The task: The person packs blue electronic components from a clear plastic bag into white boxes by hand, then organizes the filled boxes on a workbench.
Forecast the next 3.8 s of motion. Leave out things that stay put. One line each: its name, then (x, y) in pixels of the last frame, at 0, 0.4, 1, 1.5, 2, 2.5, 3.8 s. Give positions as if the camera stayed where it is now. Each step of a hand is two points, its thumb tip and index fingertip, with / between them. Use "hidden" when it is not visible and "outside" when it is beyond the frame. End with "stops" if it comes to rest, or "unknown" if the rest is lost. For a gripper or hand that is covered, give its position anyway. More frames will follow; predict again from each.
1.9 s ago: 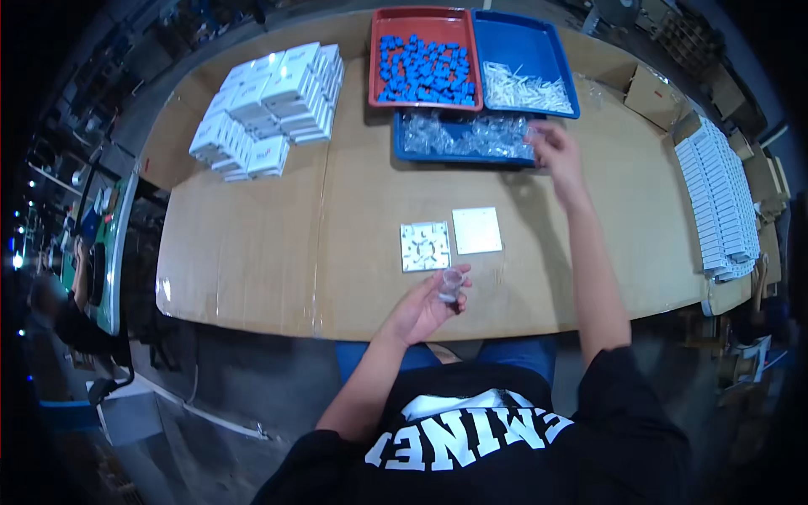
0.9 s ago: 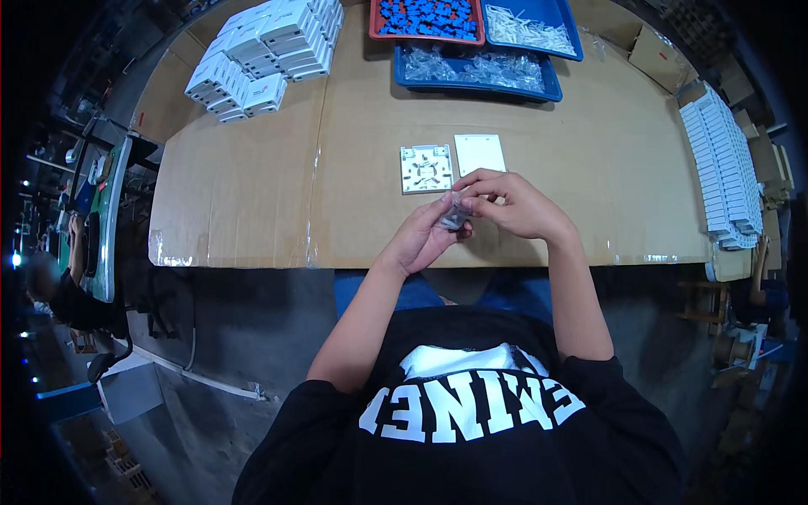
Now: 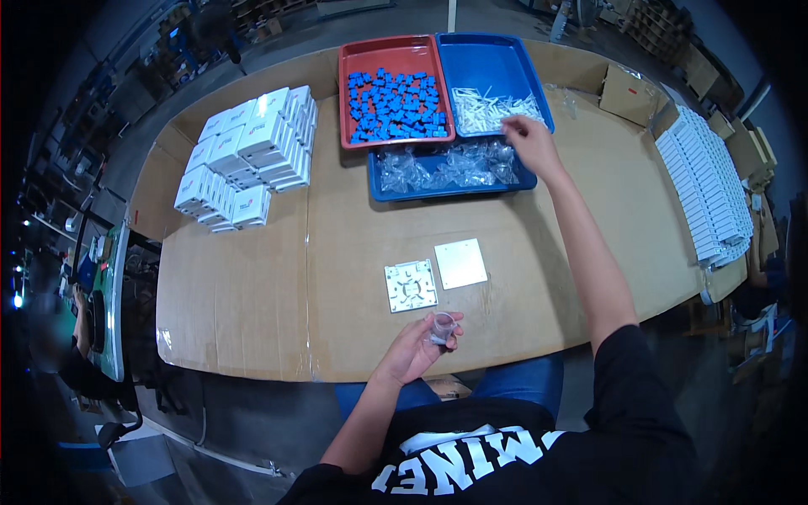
small clear plastic bag: (441, 330) (437, 331) (441, 325) (444, 326) (443, 329) (441, 330) (440, 308)
small white plastic peg: hidden hidden (514, 217) (456, 310) hidden hidden hidden
left hand: (427, 313)/(458, 316) (422, 315)/(455, 316) (423, 307)/(458, 306) (430, 309)/(458, 309) (430, 308)/(455, 312) (429, 314)/(455, 314) (419, 289)/(456, 283)
right hand: (505, 127)/(504, 125) (497, 107)/(497, 99) (522, 220)/(519, 215) (466, 308)/(463, 300) (454, 319)/(448, 317) (448, 327)/(442, 325) (516, 219)/(512, 217)

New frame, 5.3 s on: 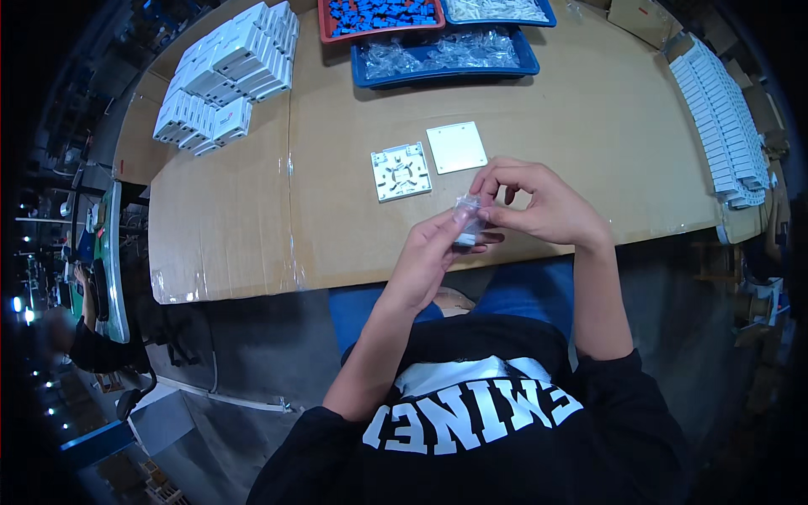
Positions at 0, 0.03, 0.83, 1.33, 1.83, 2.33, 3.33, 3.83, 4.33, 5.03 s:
small clear plastic bag: (468, 222) (470, 221) (459, 211) (452, 210) (459, 217) (453, 218) (451, 220) (456, 219) (474, 219) (450, 232)
left hand: (453, 207)/(485, 213) (455, 209)/(486, 216) (443, 204)/(444, 197) (435, 202)/(436, 195) (449, 209)/(447, 201) (446, 209)/(447, 202) (427, 203)/(449, 206) (426, 208)/(434, 210) (456, 229)/(447, 220) (433, 228)/(430, 217)
right hand: (489, 218)/(492, 211) (490, 217)/(492, 210) (476, 202)/(475, 194) (467, 200)/(466, 192) (463, 204)/(462, 197) (459, 207)/(455, 203) (476, 207)/(465, 206) (497, 209)/(484, 172) (469, 236)/(465, 193) (470, 227)/(467, 219)

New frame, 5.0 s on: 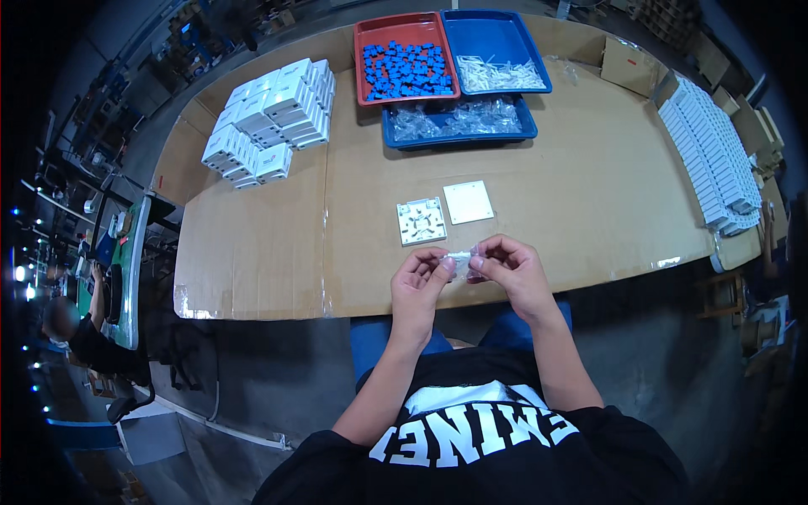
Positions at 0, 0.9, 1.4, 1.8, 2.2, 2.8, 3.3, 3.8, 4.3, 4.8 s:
small clear plastic bag: (461, 264) (454, 265) (458, 265) (457, 271) (444, 247) (427, 223) stops
left hand: (447, 261)/(445, 252) (434, 253)/(437, 251) (444, 255)/(448, 251) (444, 260)/(449, 253) (423, 240)/(437, 234) (416, 228)/(413, 216) (420, 225)/(412, 218) (417, 228)/(412, 222) (415, 232)/(413, 224) (416, 238)/(414, 230)
right hand: (478, 260)/(475, 254) (474, 251)/(467, 242) (475, 253)/(471, 249) (477, 261)/(472, 255) (466, 239)/(457, 235) (445, 225)/(435, 218) (444, 223)/(440, 218) (442, 217)/(440, 212) (444, 216)/(441, 212) (444, 223)/(440, 217)

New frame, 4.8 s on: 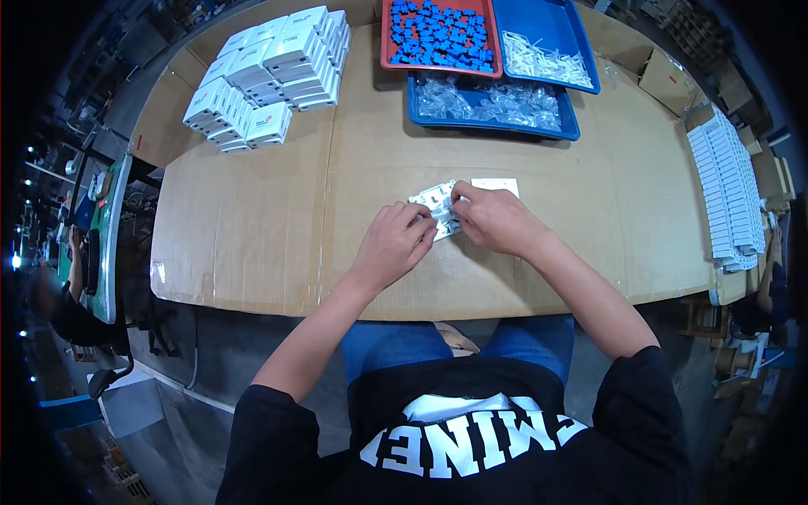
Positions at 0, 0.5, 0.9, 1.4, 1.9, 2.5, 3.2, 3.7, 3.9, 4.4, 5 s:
small clear plastic bag: (442, 212) (440, 214) (448, 221) (449, 230) stops
white square box base: (438, 211) (437, 211) (440, 209) (441, 204) (445, 204) (453, 237) (448, 237) (439, 238) (442, 236) (452, 235) (452, 234)
blue plastic connector: hidden hidden hidden hidden (458, 12) (570, 155) (439, 219) (431, 221) stops
left hand: (432, 235)/(432, 226) (437, 242)/(431, 226) (438, 246)/(433, 222) (447, 252)/(432, 200) (443, 252)/(432, 195) (435, 273)/(429, 218) (437, 267)/(419, 214) (439, 270)/(420, 214) (438, 268)/(421, 212) (437, 263)/(435, 221) (461, 273)/(460, 240)
right hand: (466, 221)/(462, 214) (466, 221)/(465, 215) (455, 172)/(455, 172) (433, 6)/outside (464, 27)/(466, 17) (564, 171)/(576, 143) (448, 229)/(446, 211) (441, 237)/(435, 222) (441, 237)/(443, 226) (481, 263)/(481, 248) (481, 270)/(486, 253)

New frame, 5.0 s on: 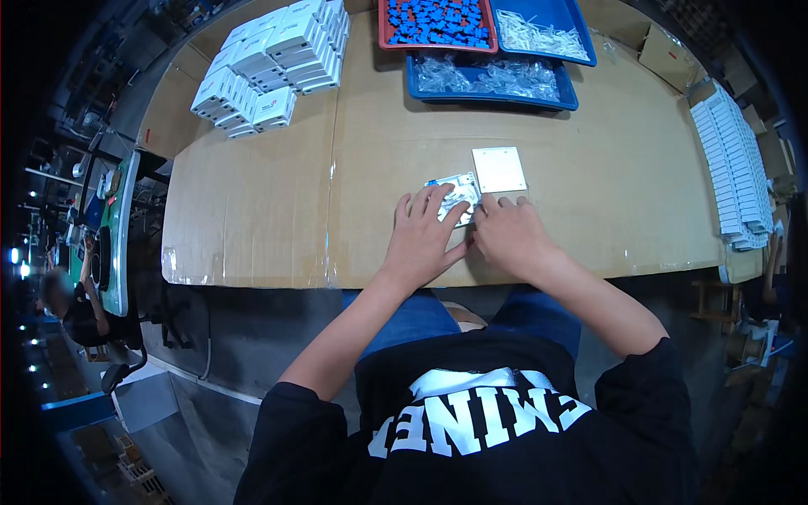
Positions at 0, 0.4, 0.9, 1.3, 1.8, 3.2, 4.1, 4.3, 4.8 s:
small clear plastic bag: (454, 199) (454, 199) (454, 199) (451, 212) (447, 236) (483, 261) (483, 263) hidden hidden
white square box base: (454, 199) (457, 199) (454, 197) (458, 213) (453, 239) (486, 261) (486, 264) (485, 269) (486, 273)
white square lid with logo: (499, 169) (499, 169) (503, 173) (517, 191) (542, 184) (478, 239) (474, 239) (492, 264) (491, 270)
blue plastic connector: (432, 184) (432, 184) (432, 184) (463, 193) (481, 249) (509, 270) (507, 274) hidden hidden
left hand: (466, 240)/(464, 207) (476, 234)/(459, 194) (479, 219)/(433, 181) (463, 238)/(421, 189) (412, 217)/(468, 211) (457, 228)/(496, 225) stops
right hand: (486, 237)/(491, 221) (520, 181)/(517, 158) (509, 194)/(514, 170) (528, 178)/(522, 172) (540, 187)/(526, 161) (486, 243)/(466, 233) (480, 247)/(465, 237) (489, 282)/(475, 239) (486, 303)/(474, 248)

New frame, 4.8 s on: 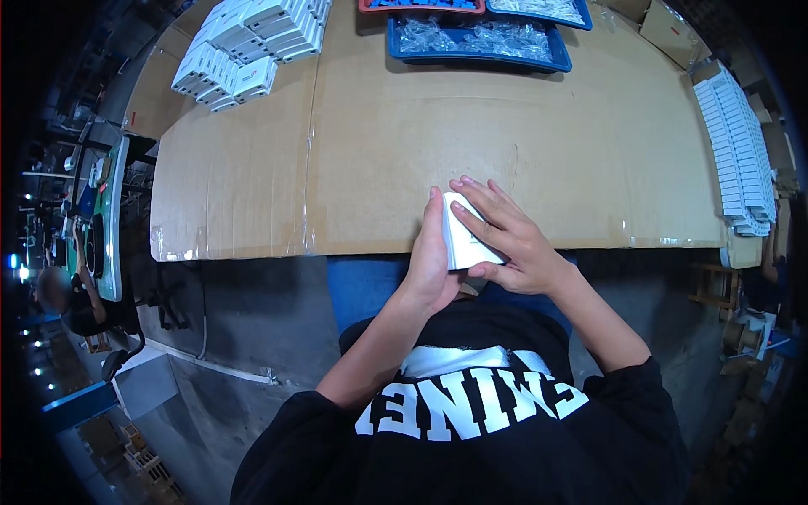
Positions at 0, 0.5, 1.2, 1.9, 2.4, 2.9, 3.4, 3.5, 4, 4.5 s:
white square box base: (467, 236) (472, 236) (477, 209) (489, 232) (492, 233) (490, 236) (490, 219) (493, 216) (489, 218) (487, 221)
white square lid with logo: (472, 232) (474, 253) (476, 216) (489, 246) (492, 248) (490, 250) (489, 234) (491, 234) (494, 222) (583, 214)
left hand: (432, 190)/(475, 190) (475, 249)/(479, 213) (454, 211)/(442, 181) (484, 257)/(481, 215) (487, 259)/(484, 219) (482, 260)/(482, 221) (476, 242)/(464, 204) (477, 246)/(466, 209) (435, 199)/(481, 206) (476, 231)/(475, 211)
right hand: (468, 269)/(453, 208) (501, 253)/(483, 211) (486, 236)/(493, 198) (506, 259)/(508, 221) (506, 258)/(510, 227) (506, 256)/(508, 226) (504, 247)/(509, 211) (507, 240)/(513, 207) (520, 217)/(512, 200) (543, 222)/(524, 199)

